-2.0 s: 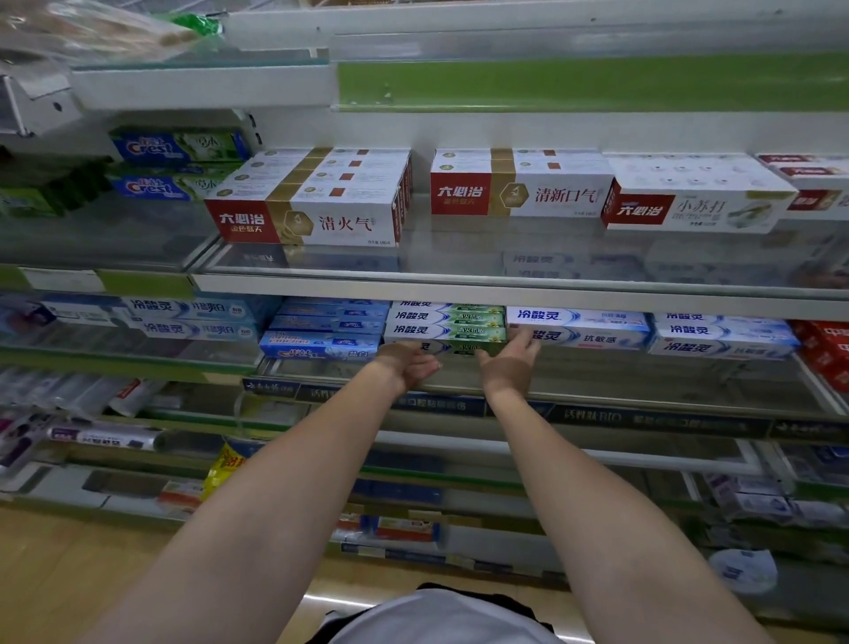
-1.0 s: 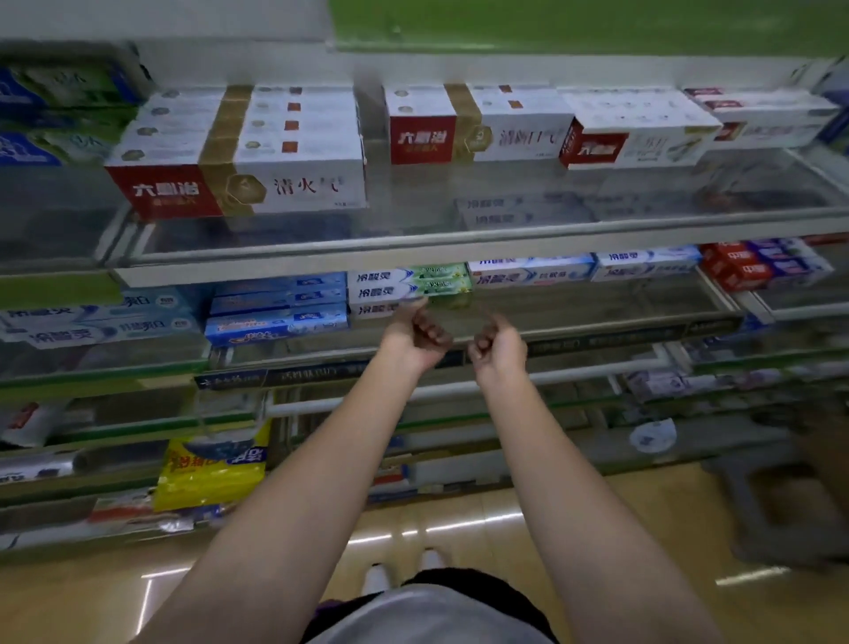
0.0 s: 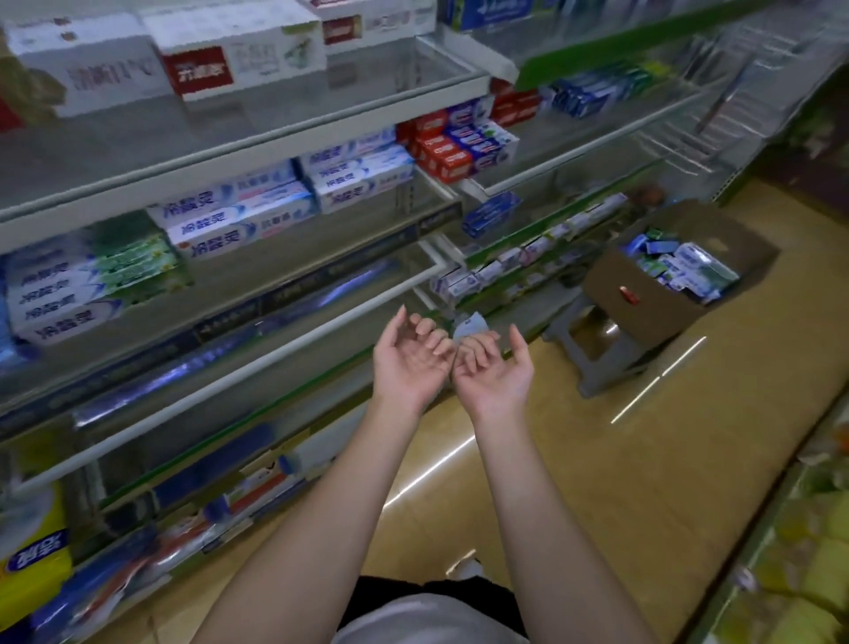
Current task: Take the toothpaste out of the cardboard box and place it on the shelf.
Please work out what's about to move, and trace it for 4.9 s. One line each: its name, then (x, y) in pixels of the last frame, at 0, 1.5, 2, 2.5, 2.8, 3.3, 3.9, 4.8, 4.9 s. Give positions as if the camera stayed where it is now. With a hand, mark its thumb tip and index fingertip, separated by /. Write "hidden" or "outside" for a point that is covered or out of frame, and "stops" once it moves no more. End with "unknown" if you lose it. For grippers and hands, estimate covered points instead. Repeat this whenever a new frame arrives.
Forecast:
white and green toothpaste box: (703, 271) (703, 271) (703, 271) (703, 271) (703, 271) (703, 271) (685, 265) (679, 253) (679, 261)
left hand: (415, 310)/(416, 325) (759, 204)/(758, 205) unknown
right hand: (502, 327)/(494, 341) (806, 234)/(805, 235) unknown

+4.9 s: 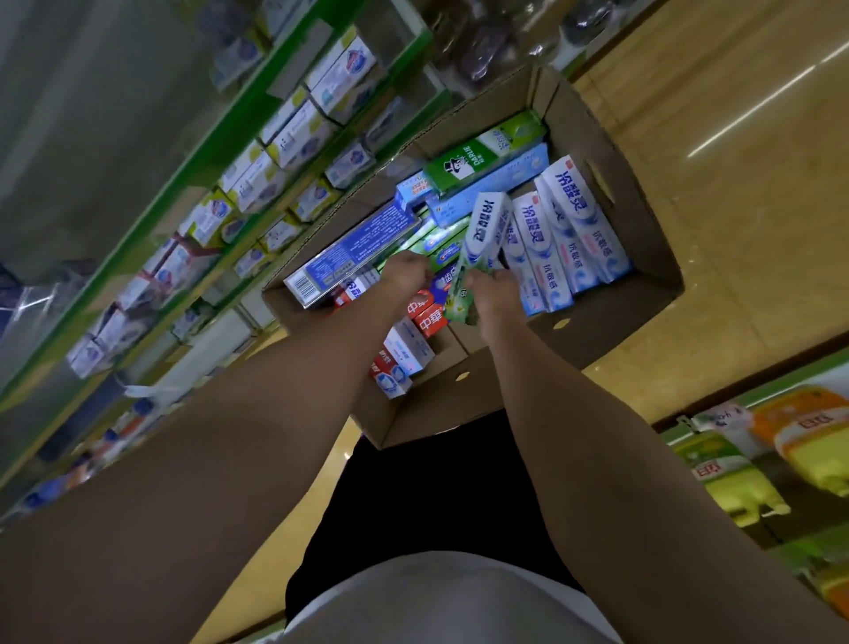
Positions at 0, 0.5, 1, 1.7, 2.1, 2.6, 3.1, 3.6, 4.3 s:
white and green toothpaste box: (478, 252) (477, 266) (486, 280) (452, 298) (311, 355) (94, 583) outside outside outside
green and blue Crest toothpaste box: (444, 251) (451, 257) (436, 276) (411, 305) (292, 377) (89, 584) outside outside outside
left hand: (425, 263)/(430, 266) (432, 284)/(424, 259) (456, 319)/(450, 287) (413, 305)/(405, 304) (301, 378)/(316, 396) (121, 600)/(131, 572) outside outside outside
right hand: (466, 275)/(474, 280) (468, 298)/(476, 289) (485, 308)/(491, 301) (459, 338)/(457, 317) (337, 404)/(325, 373) (158, 618)/(125, 570) outside outside outside

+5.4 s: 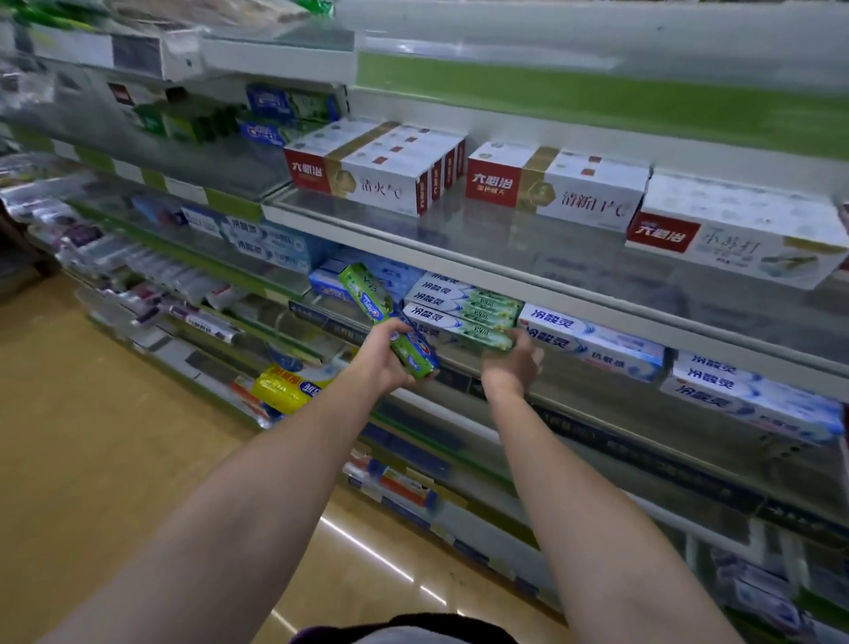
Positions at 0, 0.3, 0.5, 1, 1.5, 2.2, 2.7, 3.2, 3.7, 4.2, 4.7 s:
green and blue Crest toothpaste box: (387, 321) (388, 318) (384, 318) (356, 322) (241, 316) (135, 254) (138, 174) (200, 140) (235, 145) (244, 152) (245, 150)
left hand: (415, 334)/(420, 333) (413, 330)/(418, 331) (408, 328)/(412, 332) (374, 335)/(385, 342) (261, 335)/(270, 335) (119, 248)/(97, 244) (109, 161)/(96, 177) (164, 139)/(144, 138) (192, 149)/(187, 125) (216, 154)/(213, 126) (225, 151)/(230, 142)
right hand: (489, 357)/(502, 334) (488, 352)/(514, 346) (481, 352)/(501, 345) (438, 341)/(447, 345) (264, 348)/(278, 357) (180, 257)/(198, 257) (167, 171)/(194, 181) (225, 139)/(271, 139) (260, 155)/(281, 140) (258, 161)/(289, 145) (256, 152)/(284, 140)

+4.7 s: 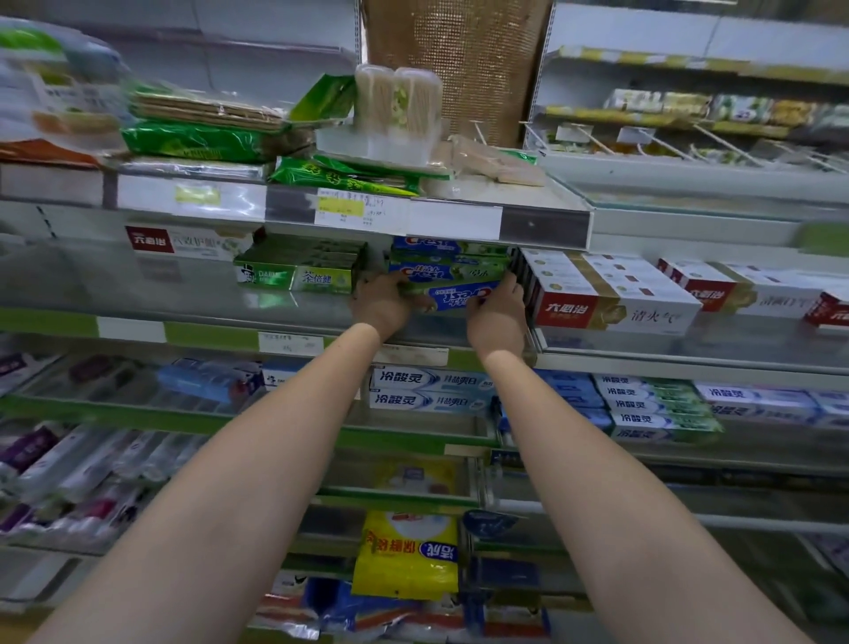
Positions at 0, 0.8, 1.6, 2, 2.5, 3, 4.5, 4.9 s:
left hand: (433, 299)/(413, 287) (444, 283)/(443, 283) (424, 295)/(429, 297) (441, 307)/(436, 293) (427, 300)/(409, 276) (420, 297)/(401, 273) (420, 278)/(415, 261) (420, 275)/(410, 260)
right hand: (477, 297)/(506, 280) (456, 291)/(470, 300) (484, 312)/(489, 286) (463, 306)/(474, 291) (457, 303)/(487, 287) (457, 305)/(486, 286) (461, 303)/(474, 288) (462, 303)/(477, 285)

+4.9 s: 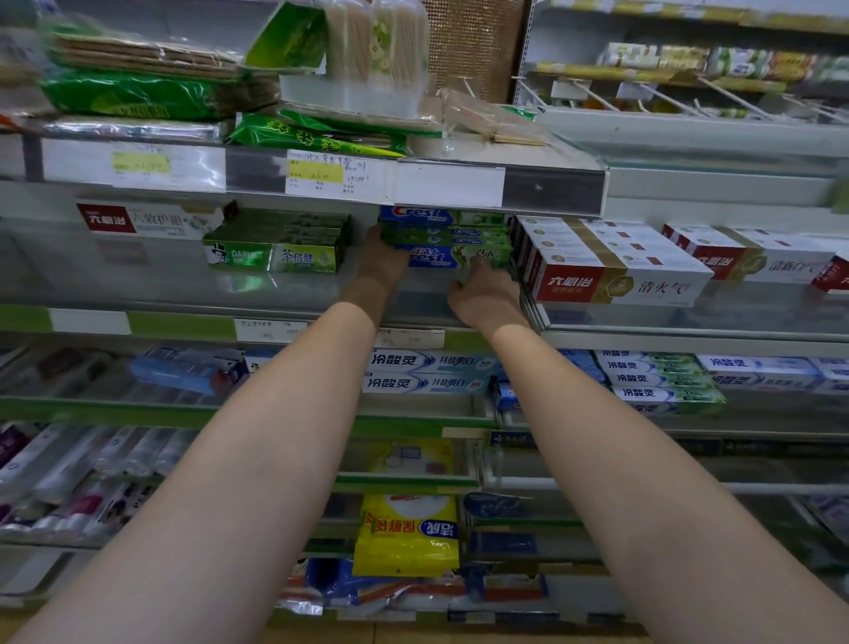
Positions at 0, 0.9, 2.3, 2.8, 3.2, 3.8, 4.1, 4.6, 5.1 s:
green and blue Crest toothpaste box: (446, 255) (447, 254) (428, 252) (428, 252) hidden hidden hidden hidden hidden
left hand: (412, 249)/(400, 234) (423, 278)/(418, 253) (610, 346)/(609, 366) (778, 503)/(800, 516) outside outside outside outside outside
right hand: (458, 279)/(474, 259) (471, 285)/(475, 263) (645, 392)/(633, 404) (800, 517)/(804, 541) outside outside outside outside outside

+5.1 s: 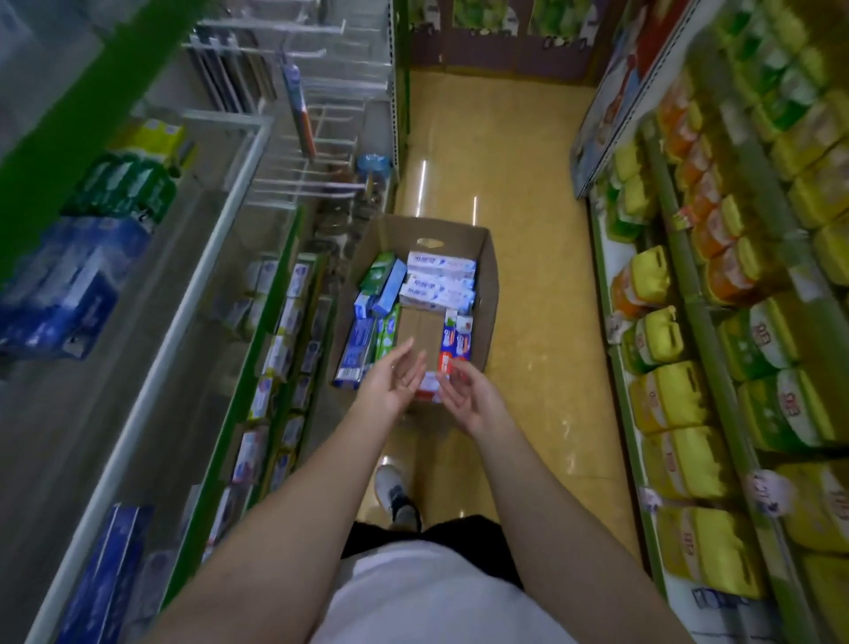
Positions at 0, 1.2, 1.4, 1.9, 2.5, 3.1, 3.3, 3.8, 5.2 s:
red and blue toothpaste box with mint leaf: (447, 343) (448, 331) (446, 343) (430, 354) (424, 346) (381, 280) (361, 260) (316, 264) outside
red and blue toothpaste box with fruit picture: (462, 345) (462, 332) (460, 357) (448, 349) (444, 338) (409, 282) (401, 266) (352, 256) outside
left hand: (420, 347)/(415, 349) (445, 308)/(443, 322) (448, 326)/(437, 335) (443, 345)/(428, 349) (442, 332)/(430, 338) (379, 260)/(394, 275) (353, 245)/(373, 261) (325, 249)/(312, 265) outside
right hand: (447, 364)/(448, 364) (464, 302)/(451, 321) (455, 321)/(455, 353) (442, 334)/(454, 340) (439, 324)/(447, 332) (402, 269)/(400, 286) (399, 254)/(389, 270) (340, 245)/(337, 259) outside

